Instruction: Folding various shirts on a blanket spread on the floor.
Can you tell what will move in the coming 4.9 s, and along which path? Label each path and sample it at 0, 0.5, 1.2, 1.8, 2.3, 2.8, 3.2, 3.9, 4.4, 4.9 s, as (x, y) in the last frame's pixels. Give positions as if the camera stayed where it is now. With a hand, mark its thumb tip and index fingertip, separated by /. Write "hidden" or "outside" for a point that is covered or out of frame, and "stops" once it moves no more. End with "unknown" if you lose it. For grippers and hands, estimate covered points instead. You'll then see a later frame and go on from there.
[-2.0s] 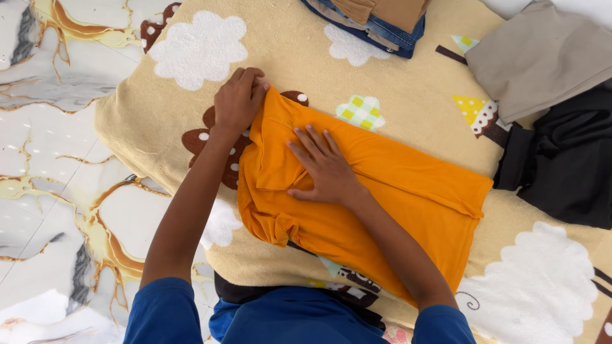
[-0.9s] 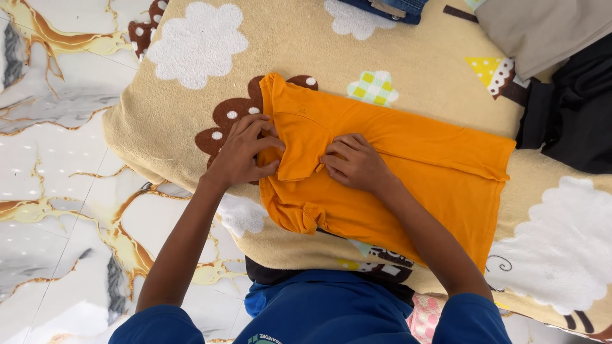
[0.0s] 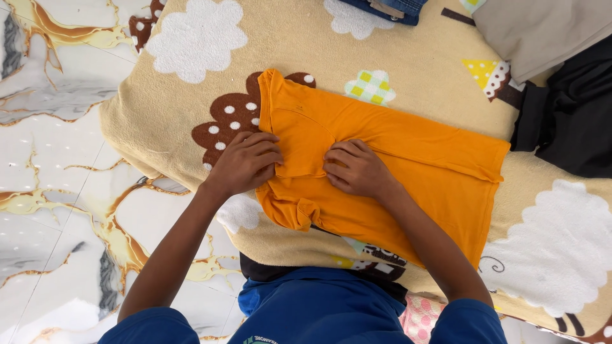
left hand: (271, 166)/(278, 162) (285, 101)/(293, 89) (281, 89)/(284, 71) (278, 66)/(272, 64) (279, 66)/(269, 66) (300, 107)/(300, 80) (311, 139)/(298, 81) (310, 148)/(296, 86) (337, 137)/(330, 100) (355, 144)/(361, 138)
right hand: (328, 175)/(327, 169) (312, 122)/(308, 105) (321, 88)/(322, 95) (323, 89)/(327, 90) (325, 86)/(330, 87) (301, 114)/(304, 87) (314, 131)/(331, 99) (438, 158)/(463, 131) (479, 183)/(502, 161) (488, 183)/(492, 175)

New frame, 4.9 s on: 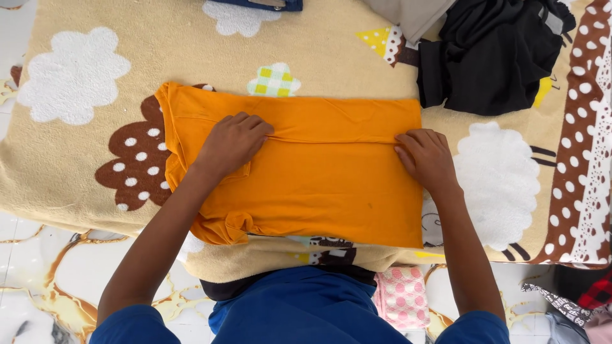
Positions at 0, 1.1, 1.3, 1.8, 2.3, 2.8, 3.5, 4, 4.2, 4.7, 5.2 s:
left hand: (263, 138)/(268, 131) (267, 142)/(269, 134) (268, 141)/(274, 132) (274, 138)/(273, 136) (277, 148)/(278, 142) (265, 125)/(267, 106) (266, 131)/(257, 96) (271, 115)/(263, 96) (306, 106)/(304, 100) (327, 100)/(326, 98) (332, 102)/(319, 100)
right hand: (397, 146)/(399, 138) (406, 141)/(404, 137) (406, 141)/(405, 138) (407, 143)/(406, 139) (407, 143)/(407, 140) (318, 135)/(321, 115) (334, 130)/(343, 101) (401, 109)/(407, 99) (395, 102)/(396, 99) (400, 101)/(406, 103) (407, 96)/(413, 107)

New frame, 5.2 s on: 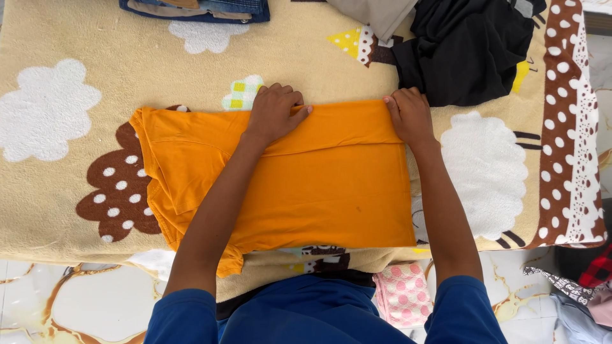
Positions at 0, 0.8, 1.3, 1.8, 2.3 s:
left hand: (309, 110)/(296, 109) (296, 142)/(294, 113) (292, 149)/(285, 106) (295, 149)/(286, 105) (297, 150)/(300, 115)
right hand: (384, 97)/(392, 106) (380, 100)/(393, 105) (274, 161)/(288, 123) (357, 132)/(377, 104) (386, 128)/(399, 104)

